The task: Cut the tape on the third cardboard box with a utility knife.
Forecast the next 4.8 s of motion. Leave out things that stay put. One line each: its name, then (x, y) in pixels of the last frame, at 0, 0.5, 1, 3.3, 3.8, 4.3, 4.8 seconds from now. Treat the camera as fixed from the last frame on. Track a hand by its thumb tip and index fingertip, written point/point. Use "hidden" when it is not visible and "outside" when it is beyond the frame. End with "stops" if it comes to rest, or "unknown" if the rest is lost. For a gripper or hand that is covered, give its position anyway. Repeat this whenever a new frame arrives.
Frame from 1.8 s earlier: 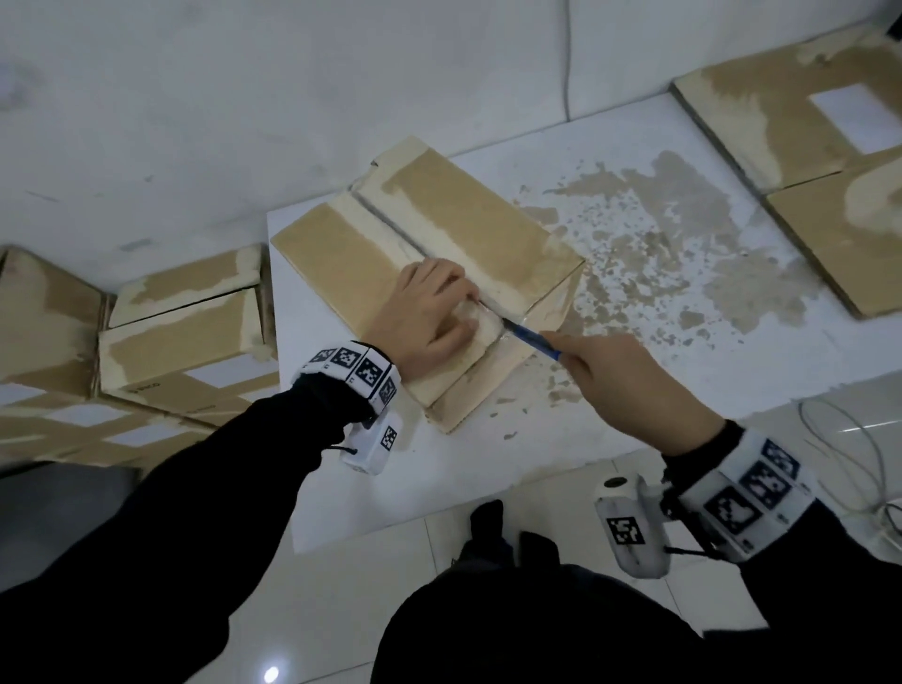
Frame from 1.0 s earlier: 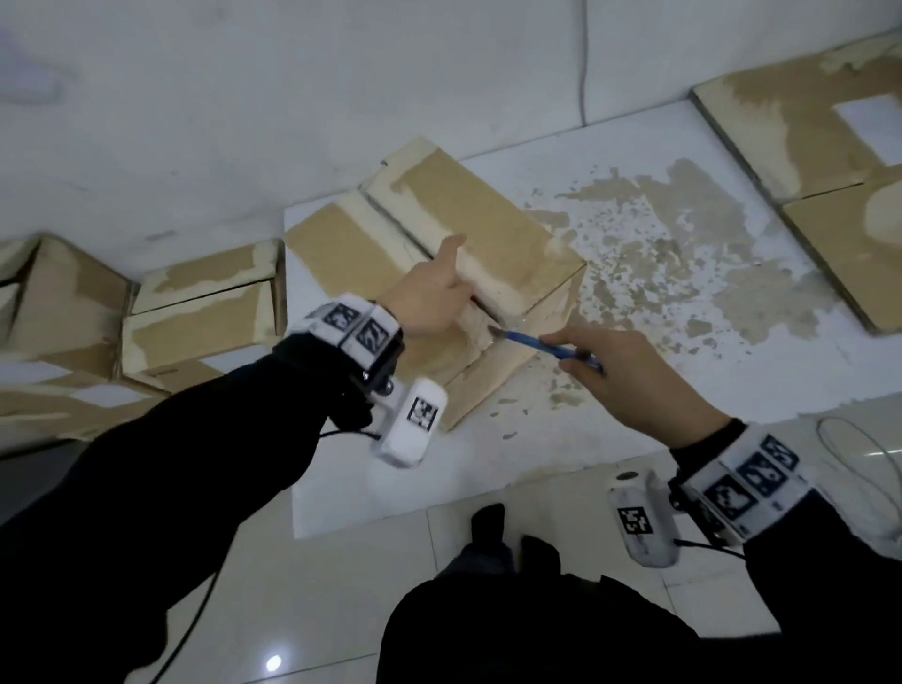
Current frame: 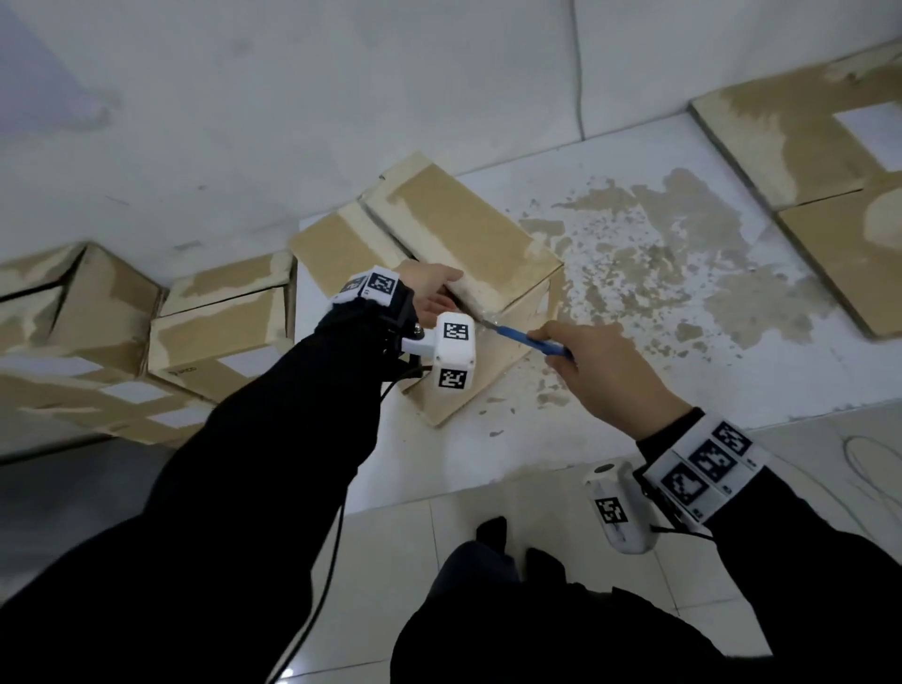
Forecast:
blue utility knife: (527, 338) (515, 336) (561, 320) (588, 271) (574, 272) (560, 261) (635, 212)
cardboard box with white label and torn patches: (430, 275) (428, 280) (420, 274) hidden (445, 270) (430, 282) (454, 277)
right hand: (549, 352)/(532, 335) (540, 345)/(527, 334) (582, 331)/(566, 324) (597, 271)/(571, 270) (589, 279)/(564, 269) (592, 274)/(567, 265) (651, 224)/(641, 219)

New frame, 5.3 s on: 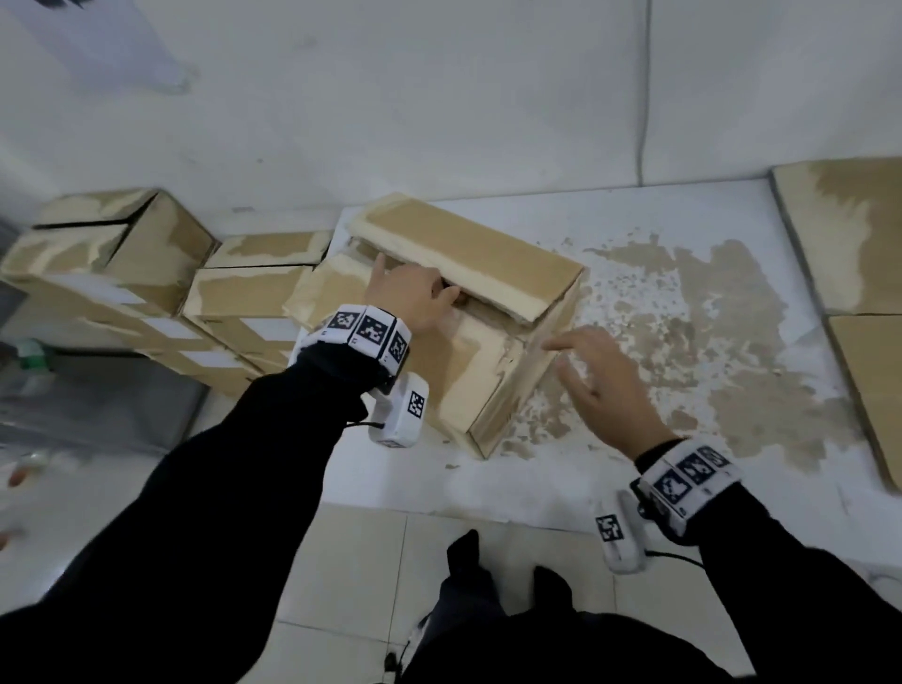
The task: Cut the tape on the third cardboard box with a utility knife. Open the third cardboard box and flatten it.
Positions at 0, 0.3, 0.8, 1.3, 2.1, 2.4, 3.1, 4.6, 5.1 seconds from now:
blue utility knife: (640, 341) (638, 371) (635, 416) stops
cardboard box with white label and torn patches: (440, 317) (418, 316) (404, 331) (404, 312) (406, 258) (383, 304) (383, 323) (350, 342) (384, 319)
left hand: (455, 282)/(434, 293) (370, 279)/(365, 285) (360, 443)/(374, 376) (386, 420)/(396, 345) (335, 238)/(298, 129) (422, 245)/(424, 170) (360, 275)/(362, 226) (436, 405)/(397, 311) (457, 343)/(416, 270)
right hand: (556, 353)/(545, 351) (526, 291)/(530, 245) (493, 237)/(510, 237) (464, 285)/(514, 298) (520, 349)/(568, 304) (432, 422)/(486, 390) (473, 254)/(473, 236) (445, 259)/(456, 245) (517, 288)/(506, 276)

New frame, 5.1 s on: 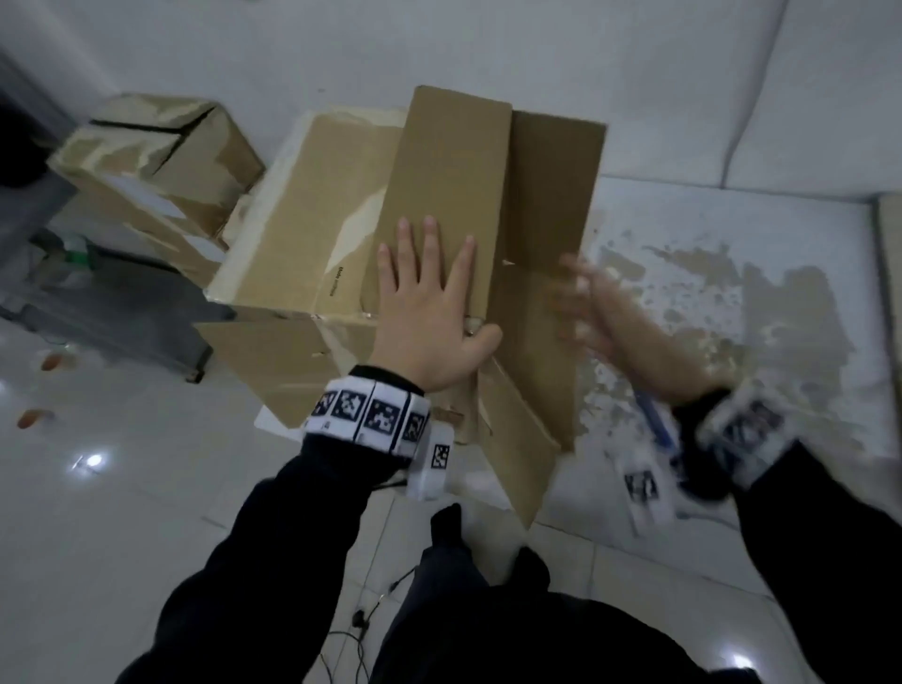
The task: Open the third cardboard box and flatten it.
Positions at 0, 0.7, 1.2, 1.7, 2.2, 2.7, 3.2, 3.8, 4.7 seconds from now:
cardboard box with white label and torn patches: (423, 282) (452, 288) (444, 282) (454, 280) (453, 275) (471, 270) outside outside outside
left hand: (496, 322)/(466, 235) (501, 357)/(495, 292) (383, 329)/(370, 297) (463, 260)/(466, 229) (390, 274)/(363, 254) (378, 228)/(370, 231) (716, 256)/(711, 257) outside/(873, 315) outside
right hand: (576, 276)/(561, 259) (562, 371)/(586, 348) (517, 366)/(534, 337) (471, 259)/(484, 235) (570, 295)/(601, 296) (633, 258)/(641, 273) outside outside outside

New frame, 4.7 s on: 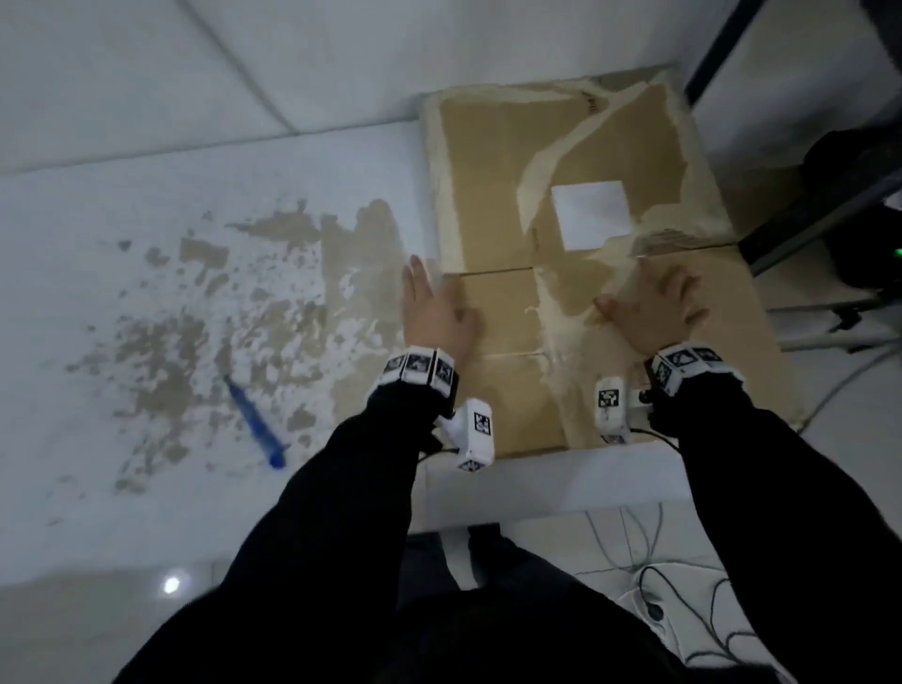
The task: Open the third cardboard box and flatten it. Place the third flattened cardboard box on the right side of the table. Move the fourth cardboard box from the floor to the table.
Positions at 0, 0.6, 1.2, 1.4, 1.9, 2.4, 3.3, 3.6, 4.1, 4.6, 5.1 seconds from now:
cardboard box with white label and torn patches: (592, 265) (397, 276) stops
cardboard box with exposed corrugated edges: outside outside outside outside outside outside outside outside outside outside (113, 320)
left hand: (469, 307)/(452, 276) outside outside outside outside outside outside outside outside outside outside
right hand: (601, 300)/(645, 269) (232, 654)/(238, 659) (107, 609)/(94, 627) (32, 622)/(20, 633) outside outside outside outside outside outside outside/(24, 348)

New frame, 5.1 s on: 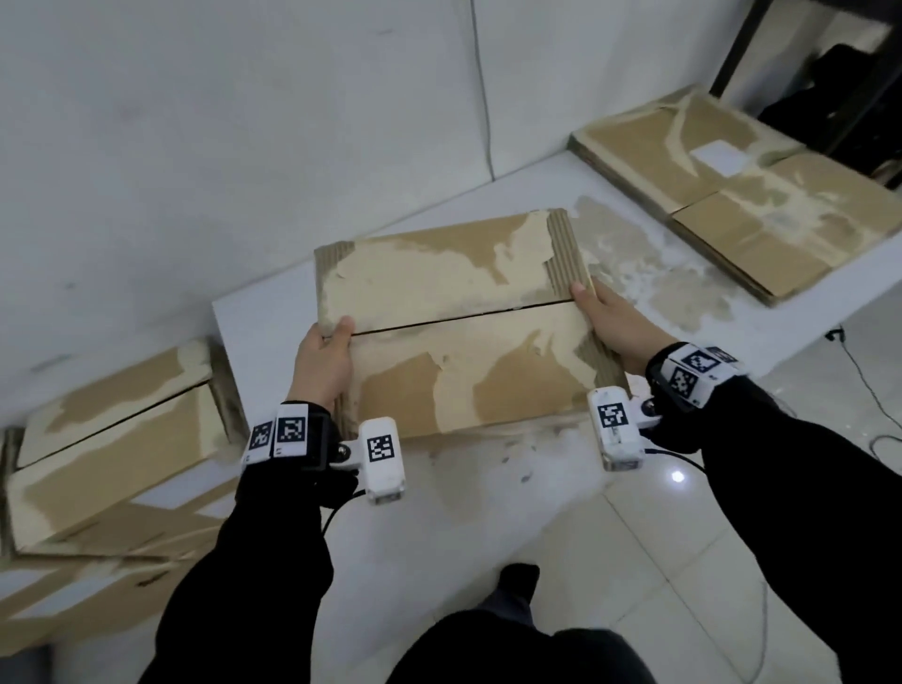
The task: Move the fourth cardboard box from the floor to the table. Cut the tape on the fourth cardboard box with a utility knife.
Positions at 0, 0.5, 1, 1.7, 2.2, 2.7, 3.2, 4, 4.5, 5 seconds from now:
blue utility knife: (623, 349) (623, 349) (623, 349) (623, 349) (608, 327) (592, 305) (426, 243) (288, 272) (278, 265) (294, 275)
cardboard box with exposed corrugated edges: (462, 324) (458, 300) (449, 264) (521, 207) (451, 240) (385, 292) (383, 331) (361, 347) stops
left hand: (346, 314)/(350, 322) (346, 292)/(317, 293) (566, 300)/(509, 245) (512, 269)/(463, 258) (431, 264)/(381, 260) (322, 372)/(326, 380) (369, 378)/(310, 374) (377, 367)/(340, 339) stops
right hand: (572, 280)/(560, 275) (552, 253)/(541, 251) (557, 223)/(542, 229) (602, 197)/(597, 181) (570, 293)/(566, 271) (598, 322)/(606, 326) (445, 248)/(435, 253) (314, 268)/(300, 262) (304, 252)/(302, 254) (301, 260)/(311, 265)

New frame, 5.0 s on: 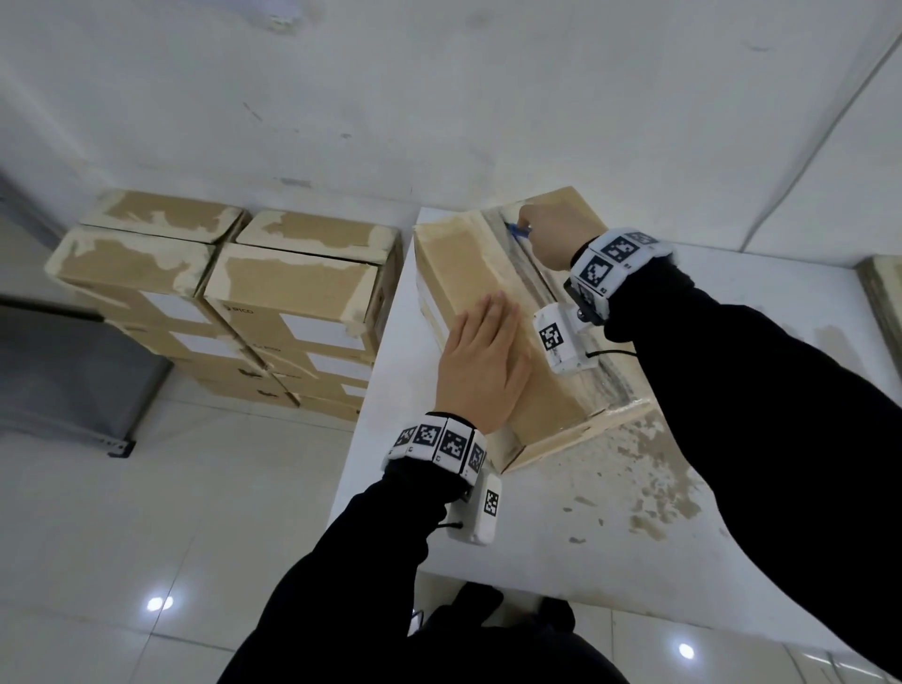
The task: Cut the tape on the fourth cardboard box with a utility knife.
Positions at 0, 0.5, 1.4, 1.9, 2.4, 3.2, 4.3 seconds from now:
blue utility knife: (517, 230) (566, 297) (663, 436) (671, 448) (663, 438) (684, 466) (706, 475)
cardboard box with exposed corrugated edges: (528, 327) (535, 325) (564, 335) (566, 332) (569, 331) (576, 338) (608, 345)
left hand: (528, 347)/(512, 305) (527, 349)/(514, 303) (586, 388)/(596, 376) (608, 390)/(596, 379) (610, 381)/(596, 374) (628, 368)/(622, 363) (620, 356)/(624, 372)
right hand: (531, 221)/(532, 229) (590, 297)/(577, 298) (690, 456)/(663, 425) (702, 467)/(674, 429) (694, 457)/(665, 424) (700, 480)/(682, 438) (697, 481)/(665, 437)

